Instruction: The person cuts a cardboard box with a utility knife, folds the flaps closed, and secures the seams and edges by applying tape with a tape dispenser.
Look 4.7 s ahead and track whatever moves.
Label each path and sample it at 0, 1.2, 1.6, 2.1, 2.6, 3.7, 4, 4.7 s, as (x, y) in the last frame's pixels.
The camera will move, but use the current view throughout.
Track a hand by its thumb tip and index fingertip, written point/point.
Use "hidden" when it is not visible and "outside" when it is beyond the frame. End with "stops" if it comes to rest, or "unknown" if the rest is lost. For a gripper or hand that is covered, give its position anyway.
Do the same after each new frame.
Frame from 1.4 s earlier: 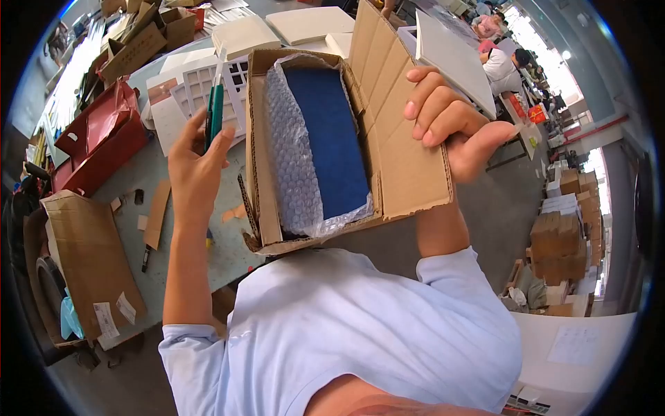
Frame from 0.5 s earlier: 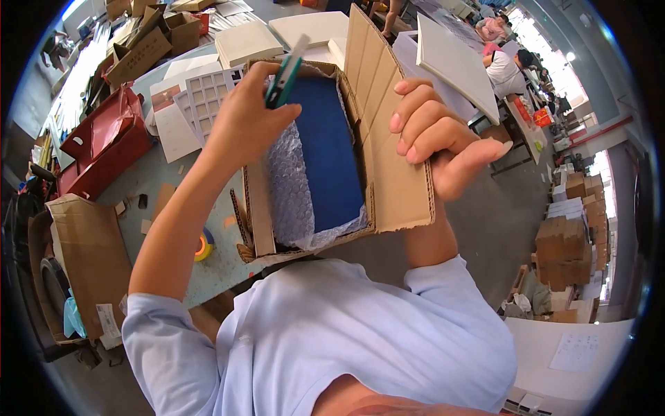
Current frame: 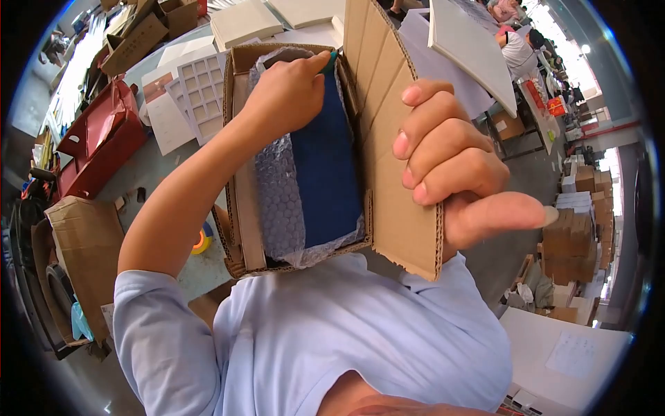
cardboard box with bubble-wrapped blue item: (306, 161) (288, 159) (293, 183) (295, 190) (296, 169) (298, 164) (315, 160) (306, 151)
teal utility knife: (328, 64) (330, 68) (288, 87) (310, 96) (322, 102) (317, 36) (324, 35) (340, 47)
left hand: (322, 77)/(330, 51) (328, 77)/(328, 64) (293, 83)/(298, 61) (314, 83)/(314, 71) (328, 99)/(330, 86) (347, 73)/(334, 51) (343, 66)/(336, 52) (340, 89)/(343, 82)
right hand: (548, 229)/(427, 195) (552, 218)/(440, 194) (538, 198)/(434, 182) (524, 184)/(423, 182) (549, 224)/(434, 190) (551, 219)/(441, 187) (555, 218)/(448, 188) (552, 213)/(440, 187)

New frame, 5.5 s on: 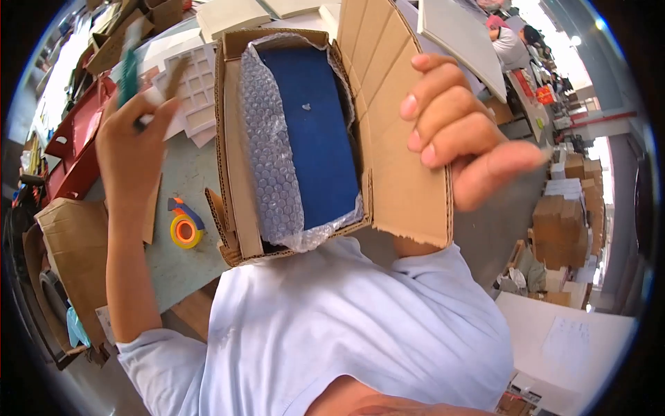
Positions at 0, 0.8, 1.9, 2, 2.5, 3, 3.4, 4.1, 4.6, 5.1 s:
cardboard box with bubble-wrapped blue item: (299, 144) (294, 177) (393, 281) (387, 289) (350, 280) (300, 218) (275, 160) (279, 158) (275, 154) (293, 176)
teal utility knife: (129, 78) (323, 225) (367, 249) (366, 246) (357, 237) (332, 241) (328, 199) (326, 225) (319, 233) (339, 144)
narrow cardboard strip: (177, 76) (170, 194) stops
left hand: (173, 103)/(155, 111) (324, 244)/(323, 209) (382, 283)/(366, 255) (381, 272)/(367, 244) (363, 252)/(359, 233) (323, 279)/(322, 236) (316, 214)/(326, 190) (311, 242)/(325, 217) (296, 244)/(320, 230) (361, 183)/(351, 164)
right hand: (543, 176)/(429, 151) (500, 329)/(435, 242) (424, 253)/(426, 223) (427, 263)/(424, 231) (476, 239)/(419, 213) (461, 255)/(452, 232) (416, 242)/(450, 254) (419, 248)/(434, 257) (413, 256)/(434, 263) (493, 290)/(435, 232)

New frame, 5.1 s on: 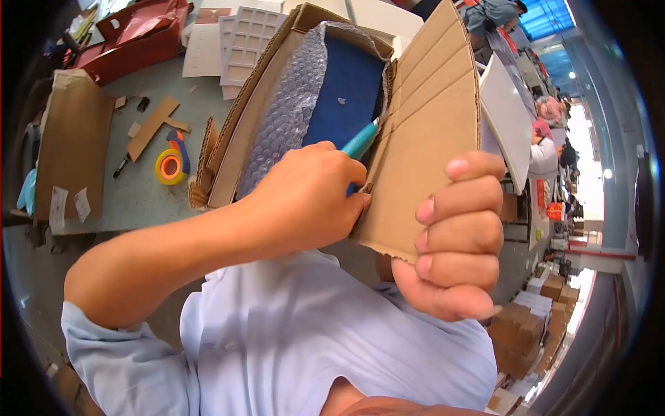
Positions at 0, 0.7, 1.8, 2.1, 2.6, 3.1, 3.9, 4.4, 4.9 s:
cardboard box with bubble-wrapped blue item: (310, 125) (303, 155) (298, 140) (293, 128) (313, 130) (312, 131) (310, 128) (314, 123) (313, 130)
teal utility knife: (359, 144) (354, 134) (94, 166) (113, 156) (187, 138) (198, 130) (199, 130) (196, 127) (170, 112)
left hand: (361, 191)/(360, 170) (354, 192)/(342, 185) (117, 170)/(118, 165) (136, 158)/(140, 156) (244, 230)/(209, 144) (250, 205)/(225, 158) (265, 202)/(231, 153) (250, 211)/(222, 144) (177, 126)/(176, 111)
right hand: (469, 343)/(427, 256) (483, 271)/(435, 247) (462, 302)/(427, 248) (436, 302)/(406, 239) (310, 243)/(359, 199) (313, 215)/(318, 211) (298, 215)/(338, 185) (305, 208)/(358, 179) (310, 211)/(361, 216)

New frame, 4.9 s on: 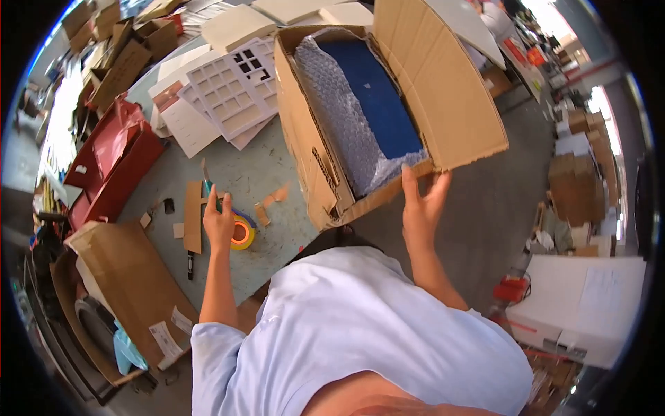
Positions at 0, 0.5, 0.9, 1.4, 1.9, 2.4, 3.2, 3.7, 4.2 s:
cardboard box with bubble-wrapped blue item: (353, 120) (351, 121) (358, 118) (376, 108) (376, 108) (369, 93) (357, 94) (357, 98) (361, 103)
teal utility knife: (210, 189) (231, 188) (252, 182) (233, 160) (377, 77) (317, 56) (305, 52) (321, 91) (344, 150)
left hand: (226, 195)/(214, 185) (225, 185)/(233, 194) (245, 173)/(252, 180) (229, 174)/(222, 160) (371, 108)/(349, 82) (328, 74)/(302, 66) (314, 78)/(292, 67) (328, 115)/(304, 109) (353, 178)/(325, 172)
right hand: (406, 169)/(433, 152) (340, 225)/(357, 185) (331, 228)/(353, 187) (508, 235)/(470, 210) outside/(263, 12) (271, 23)/(266, 53) (267, 47)/(268, 52) stops

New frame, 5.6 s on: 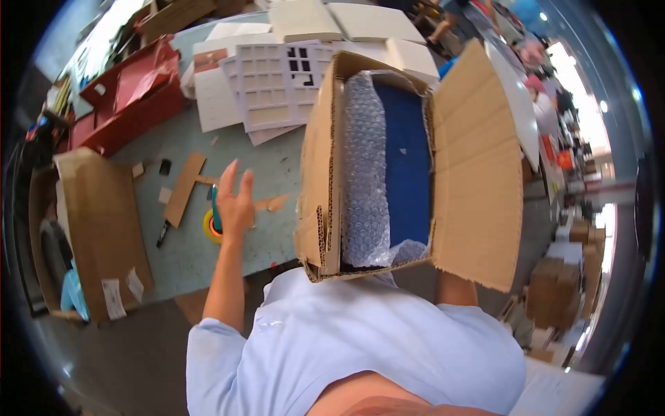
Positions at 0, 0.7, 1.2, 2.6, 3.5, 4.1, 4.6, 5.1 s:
cardboard box with bubble-wrapped blue item: (372, 168) (375, 175) (377, 169) (394, 163) (382, 165) (374, 171) (382, 168) (382, 169)
left hand: (248, 180)/(234, 164) (376, 164)/(374, 127) (388, 172)/(381, 129) (380, 84)/(362, 71) (394, 80)/(366, 96) (397, 95)/(356, 93) stops
right hand: (512, 151)/(488, 137) (462, 187)/(433, 164) (462, 196)/(444, 134) (418, 107)/(435, 78) (398, 94)/(390, 88) (399, 92)/(386, 101) (415, 87)/(396, 92) (414, 90)/(401, 86)

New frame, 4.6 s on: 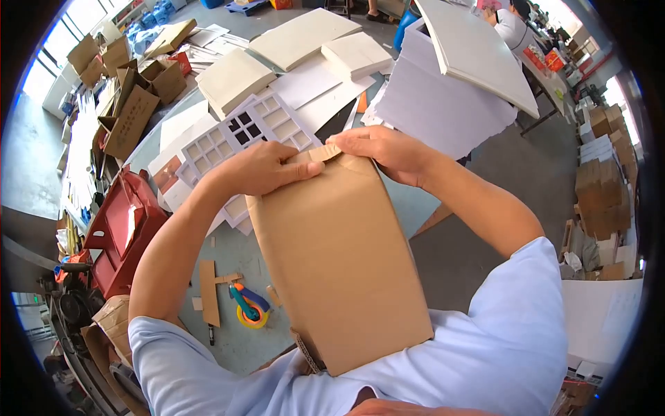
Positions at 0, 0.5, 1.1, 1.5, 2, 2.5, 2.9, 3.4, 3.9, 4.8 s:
cardboard box with bubble-wrapped blue item: (341, 260) (343, 258) (348, 250) (344, 248) (341, 251) (340, 252) (345, 253) (336, 282) (348, 275) (364, 281)
left hand: (321, 168)/(291, 176) (321, 161)/(287, 174) (302, 129)/(298, 144) (281, 174)/(247, 132) (207, 157)/(234, 147) (300, 141)/(285, 161) (235, 129)/(252, 143) (349, 383)/(282, 348) (276, 314)/(252, 300) (307, 294)/(282, 258)
right hand: (337, 141)/(326, 150) (341, 141)/(327, 139) (375, 105)/(348, 127) (314, 89)/(310, 116) (285, 169)/(266, 150) (288, 173)/(289, 173) (291, 171)/(262, 158) (276, 170)/(233, 183) (364, 153)/(355, 145) (370, 183)/(342, 162)

